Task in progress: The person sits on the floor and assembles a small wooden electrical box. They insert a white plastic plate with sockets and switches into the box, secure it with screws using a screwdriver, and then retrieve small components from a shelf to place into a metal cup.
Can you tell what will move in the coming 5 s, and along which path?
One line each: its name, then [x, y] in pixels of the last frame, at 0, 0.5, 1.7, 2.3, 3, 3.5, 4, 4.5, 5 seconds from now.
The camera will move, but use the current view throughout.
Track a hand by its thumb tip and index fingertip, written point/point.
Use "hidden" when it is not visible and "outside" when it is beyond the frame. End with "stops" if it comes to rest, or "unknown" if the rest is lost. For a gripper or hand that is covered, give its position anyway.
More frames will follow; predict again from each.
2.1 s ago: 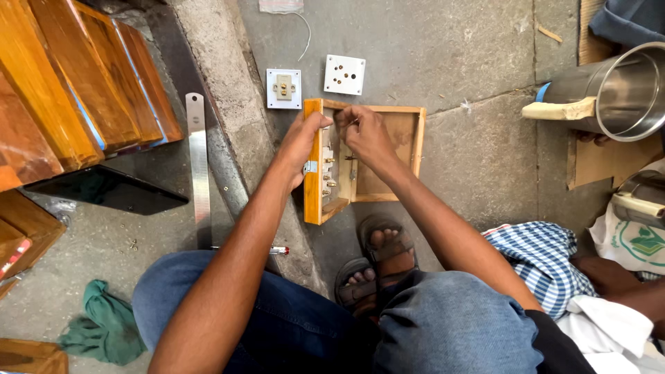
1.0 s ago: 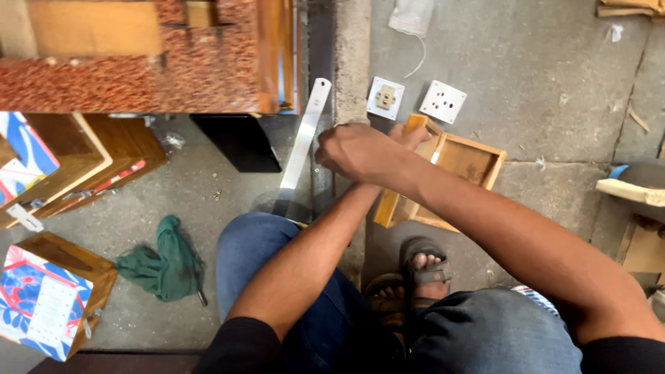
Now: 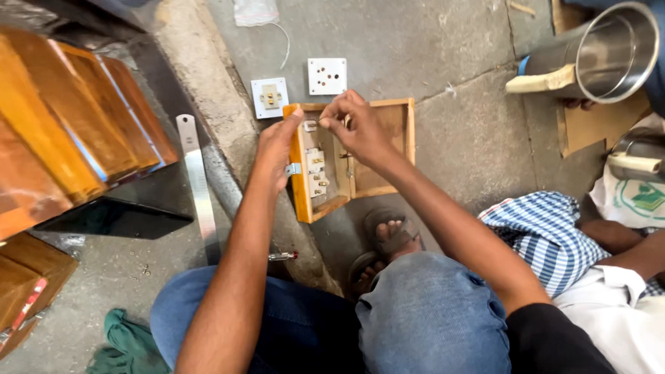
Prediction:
small hinged wooden switch box: [348, 159] [355, 159] [356, 155] [354, 153] [354, 155] [351, 154] [349, 156] [354, 156] [338, 149]
left hand: [298, 112]/[307, 122] [305, 112]/[311, 124] [304, 109]/[314, 122] [303, 108]/[314, 124] [304, 111]/[320, 127] [302, 109]/[316, 128] [304, 107]/[318, 127] [324, 95]/[313, 110] [322, 122]/[296, 120]
right hand: [324, 121]/[328, 115] [320, 127]/[322, 122] [314, 129]/[318, 123] [314, 128]/[318, 121] [313, 131]/[316, 126] [309, 127]/[312, 121] [306, 128]/[308, 118] [297, 116]/[303, 113] [89, 299]/[78, 302]

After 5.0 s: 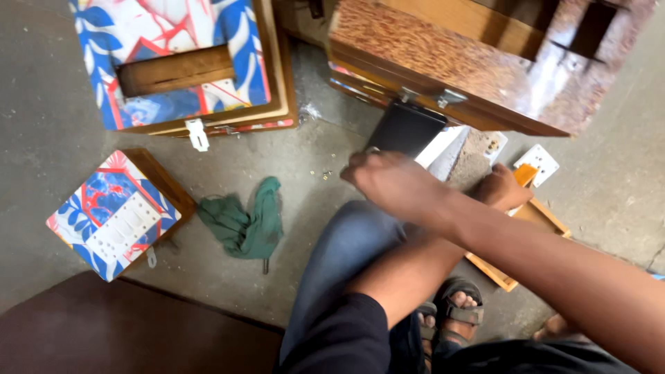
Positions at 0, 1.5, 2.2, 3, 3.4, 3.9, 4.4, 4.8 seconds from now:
small hinged wooden switch box: [516, 223] [533, 234] [543, 240] [539, 239] [537, 234] [537, 234] [532, 228] [531, 213]
left hand: [528, 195]/[498, 175] [548, 186]/[511, 177] [560, 174]/[531, 183] [555, 178]/[524, 186] [541, 189]/[519, 189] [540, 191]/[518, 193] [533, 185]/[508, 184] [524, 181]/[506, 186]
right hand: [365, 182]/[346, 176] [611, 206]/[606, 205] [513, 213]/[511, 211] [527, 219]/[517, 211] [530, 219]/[518, 210] [531, 218]/[519, 208] [531, 216]/[521, 206] [501, 232]/[481, 213]

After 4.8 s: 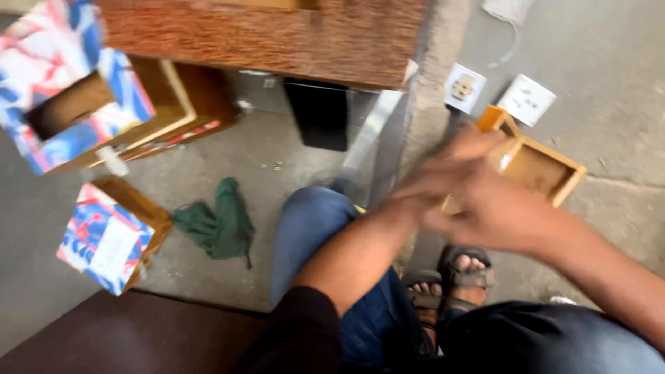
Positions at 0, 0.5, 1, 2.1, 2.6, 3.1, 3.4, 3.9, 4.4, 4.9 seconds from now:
small hinged wooden switch box: [519, 169] [526, 161] [539, 181] [517, 193] [521, 187] [519, 181] [518, 182] [520, 183] [516, 182] [561, 156]
left hand: [501, 139]/[488, 147] [512, 131]/[473, 130] [530, 138]/[492, 132] [492, 149]/[475, 143] [493, 145]/[478, 143] [490, 142]/[473, 140] [491, 141]/[474, 139] [491, 143]/[474, 140] [483, 142]/[469, 138] [518, 137]/[513, 119]
right hand: [437, 212]/[413, 196] [261, 175]/[260, 175] [276, 189]/[279, 188] [499, 167]/[501, 165] [484, 164]/[485, 165] [498, 167]/[486, 157] [496, 169]/[484, 161] [498, 170]/[488, 160] [487, 171]/[477, 164] [452, 172]/[427, 157]

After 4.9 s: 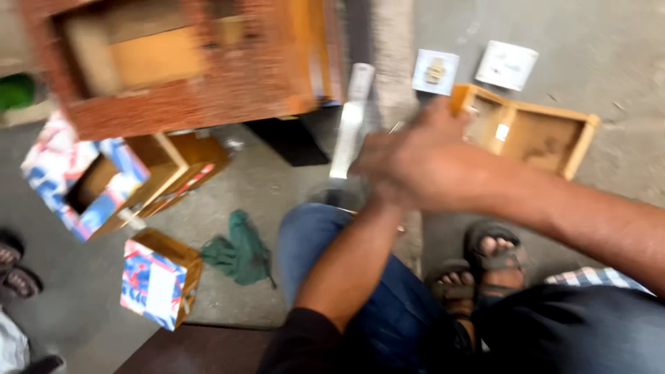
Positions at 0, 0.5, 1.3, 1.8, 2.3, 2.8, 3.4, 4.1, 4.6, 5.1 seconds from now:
small hinged wooden switch box: [519, 137] [513, 130] [488, 173] [500, 166] [491, 163] [489, 165] [491, 166] [489, 166] [490, 165] [495, 168]
left hand: [471, 128]/[467, 110] [476, 109]/[451, 99] [460, 134]/[450, 121] [458, 134]/[449, 122] [449, 136]/[438, 125] stops
right hand: [387, 180]/[363, 171] [258, 202]/[262, 198] [467, 116]/[467, 116] [459, 203]/[460, 202] [456, 199]/[456, 201] [470, 202]/[457, 199] [470, 201]/[458, 199] [471, 201]/[456, 197] [468, 206]/[452, 200] [471, 201]/[461, 199]

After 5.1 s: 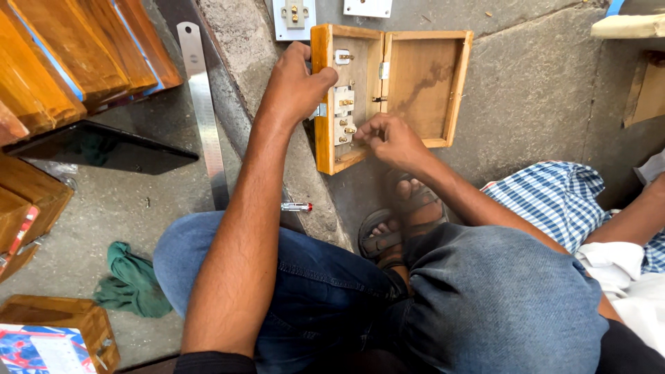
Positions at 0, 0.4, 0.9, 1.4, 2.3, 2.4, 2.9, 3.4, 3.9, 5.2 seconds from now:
small hinged wooden switch box: [387, 97] [390, 90] [414, 40] [415, 53] [424, 93] stops
left hand: [331, 70]/[316, 57] [332, 66]/[318, 52] [372, 27]/outside [387, 30]/outside [415, 115]/[421, 88] [405, 124]/[415, 94] [398, 114]/[399, 113] [337, 117]/[401, 95] [370, 149]/[398, 92] [309, 210]/[353, 223]
right hand: [372, 138]/[362, 138] [378, 140]/[363, 139] [272, 161]/[238, 152] [126, 187]/[138, 184] [457, 141]/[459, 125] [459, 155]/[462, 144] [436, 173]/[445, 158] [405, 140]/[411, 132] [398, 173]/[395, 145] [361, 247]/[344, 229]

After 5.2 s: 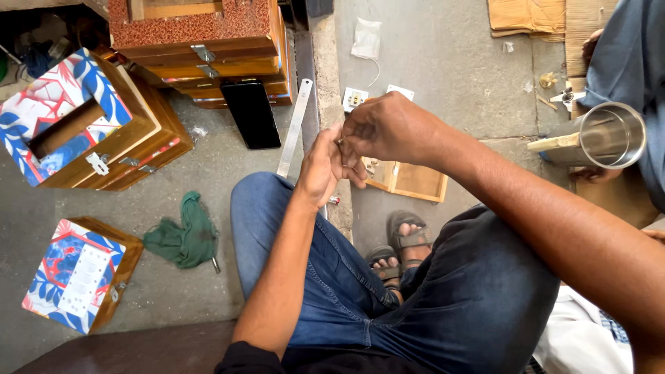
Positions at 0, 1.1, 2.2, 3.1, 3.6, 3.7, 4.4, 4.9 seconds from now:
small hinged wooden switch box: [401, 175] [401, 175] [409, 156] [411, 165] [415, 162] [413, 163] [410, 167] [408, 168]
left hand: [335, 127]/[353, 147] [270, 132]/[266, 139] [371, 173]/[361, 159] [373, 150]/[362, 130] [383, 176]/[368, 162] [377, 180]/[364, 169] [373, 183]/[362, 172] [372, 183]/[360, 173]
right hand: [357, 140]/[351, 131] [417, 129]/[416, 127] [373, 189]/[374, 190] [394, 205]/[395, 202] [396, 196]/[395, 195] [391, 196]/[391, 196] [381, 187]/[382, 188] [386, 189]/[381, 187]

